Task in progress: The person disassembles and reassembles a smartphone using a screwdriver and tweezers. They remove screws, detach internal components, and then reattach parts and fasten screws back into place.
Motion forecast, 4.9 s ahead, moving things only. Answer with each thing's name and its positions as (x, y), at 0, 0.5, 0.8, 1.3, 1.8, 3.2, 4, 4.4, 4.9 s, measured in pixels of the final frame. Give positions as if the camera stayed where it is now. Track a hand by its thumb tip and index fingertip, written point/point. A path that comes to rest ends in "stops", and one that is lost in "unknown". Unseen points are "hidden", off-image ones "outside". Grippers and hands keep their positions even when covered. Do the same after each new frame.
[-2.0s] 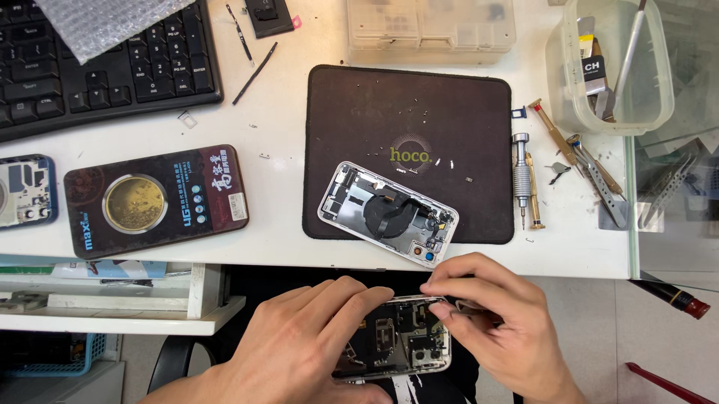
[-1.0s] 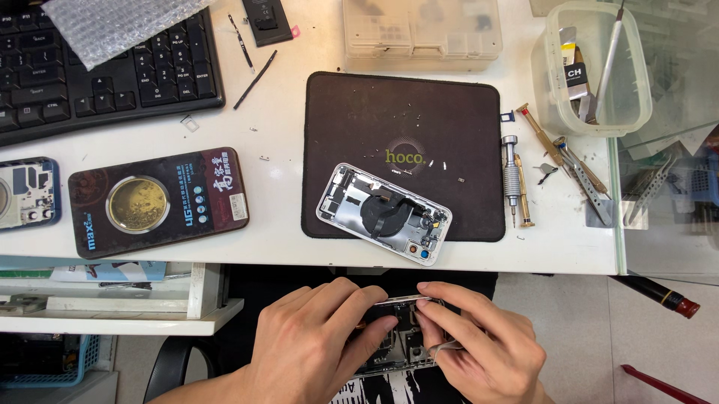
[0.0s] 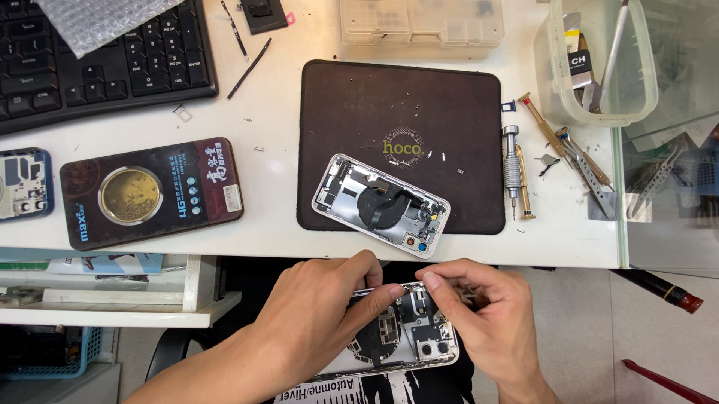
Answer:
white phone housing with dark internals and blue side buttons: (375, 331) (389, 324) (388, 323) (373, 342) (360, 340) (367, 344) (365, 335) (366, 338) (369, 353)
metal tweezers: (470, 296) (490, 281) (491, 277) (480, 332) (471, 341) (471, 341) (461, 332) (465, 334) (457, 332)
left hand: (403, 291)/(372, 293) (405, 290)/(383, 283) (408, 293)/(393, 280) (405, 322)/(404, 295) (389, 331)/(398, 295) (399, 325)/(402, 307) (396, 314)/(393, 299) (399, 316)/(396, 301) (375, 325)/(370, 315)
right hand: (430, 279)/(423, 274) (440, 265)/(428, 264) (440, 266)/(428, 265) (439, 299)/(434, 290) (433, 306)/(430, 294) (427, 301)/(426, 291) (418, 296)/(417, 285) (420, 299)/(416, 287) (426, 314)/(427, 293)

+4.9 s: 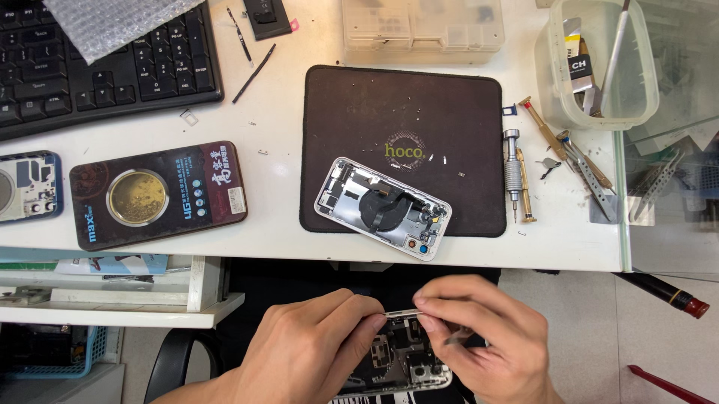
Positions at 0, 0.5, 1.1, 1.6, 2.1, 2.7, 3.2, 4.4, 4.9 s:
metal tweezers: (458, 336) (457, 357) (456, 382) (463, 376) (475, 383) (469, 372) (469, 368) (464, 341) (458, 341)
left hand: (377, 326)/(372, 317) (383, 329)/(370, 318) (389, 346)/(373, 332) (387, 347)/(378, 330) (392, 355)/(381, 332) (382, 349)/(367, 348) (388, 350)/(354, 365) (386, 333)/(376, 315) (394, 329)/(370, 327)
right hand: (428, 316)/(428, 296) (436, 339)/(432, 317) (433, 353)/(426, 326) (429, 336)/(426, 315) (434, 343)/(424, 327) (457, 369)/(402, 344) (468, 374)/(400, 345) (427, 331)/(414, 312) (421, 330)/(412, 313)

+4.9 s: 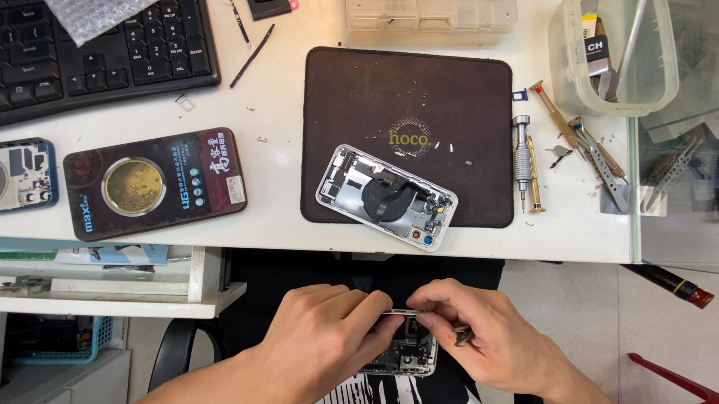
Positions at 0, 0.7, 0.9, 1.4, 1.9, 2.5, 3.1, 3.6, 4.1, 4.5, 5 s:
white phone housing with dark internals and blue side buttons: (366, 342) (367, 348) (371, 351) (385, 353) (391, 347) (390, 346) (388, 349) (379, 349) (377, 348) stops
metal tweezers: (463, 333) (463, 342) (461, 344) (460, 337) (471, 340) (462, 340) (451, 343) (444, 344) (438, 344) (431, 343) (458, 331)
left hand: (398, 321)/(373, 319) (403, 334)/(377, 333) (396, 330)/(376, 329) (392, 324)/(377, 321) (393, 325)/(376, 316) (396, 320)/(378, 317) (392, 321)/(377, 319) (390, 326)/(375, 322) (387, 326)/(371, 323) (384, 325)/(371, 322) (401, 336)/(381, 333)
right hand: (425, 321)/(416, 304) (422, 330)/(401, 312) (430, 332)/(405, 318) (439, 330)/(414, 317) (440, 330)/(434, 317) (435, 332)/(427, 314) (435, 330)/(428, 319) (429, 328)/(423, 316) (428, 326)/(422, 316) stops

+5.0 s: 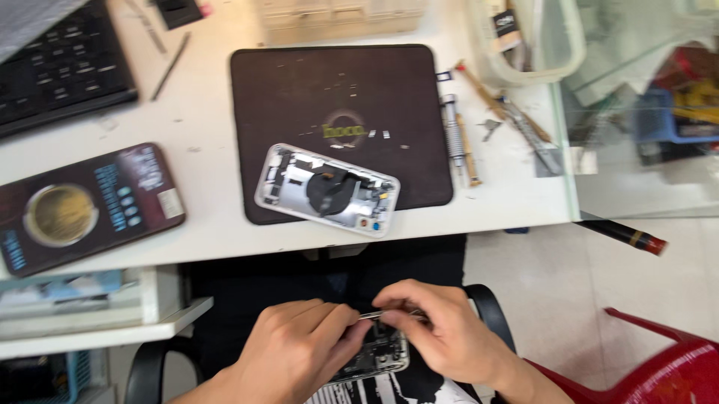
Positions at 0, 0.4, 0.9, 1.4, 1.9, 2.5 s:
white phone housing with dark internals and blue side buttons: (340, 349) (344, 341) (345, 324) (344, 322) (314, 311) (279, 302)
metal tweezers: (420, 315) (431, 299) (443, 297) (473, 302) (451, 294) (494, 226)
left hand: (364, 329)/(345, 329) (364, 377)/(349, 306) (344, 357)/(349, 293) (318, 347)/(337, 309) (289, 338)/(307, 302) (303, 347)/(244, 230)
right hand: (390, 313)/(381, 303) (400, 302)/(391, 300) (409, 298)/(405, 284) (440, 302)/(435, 276) (416, 291)/(414, 268) (463, 230)/(466, 206)

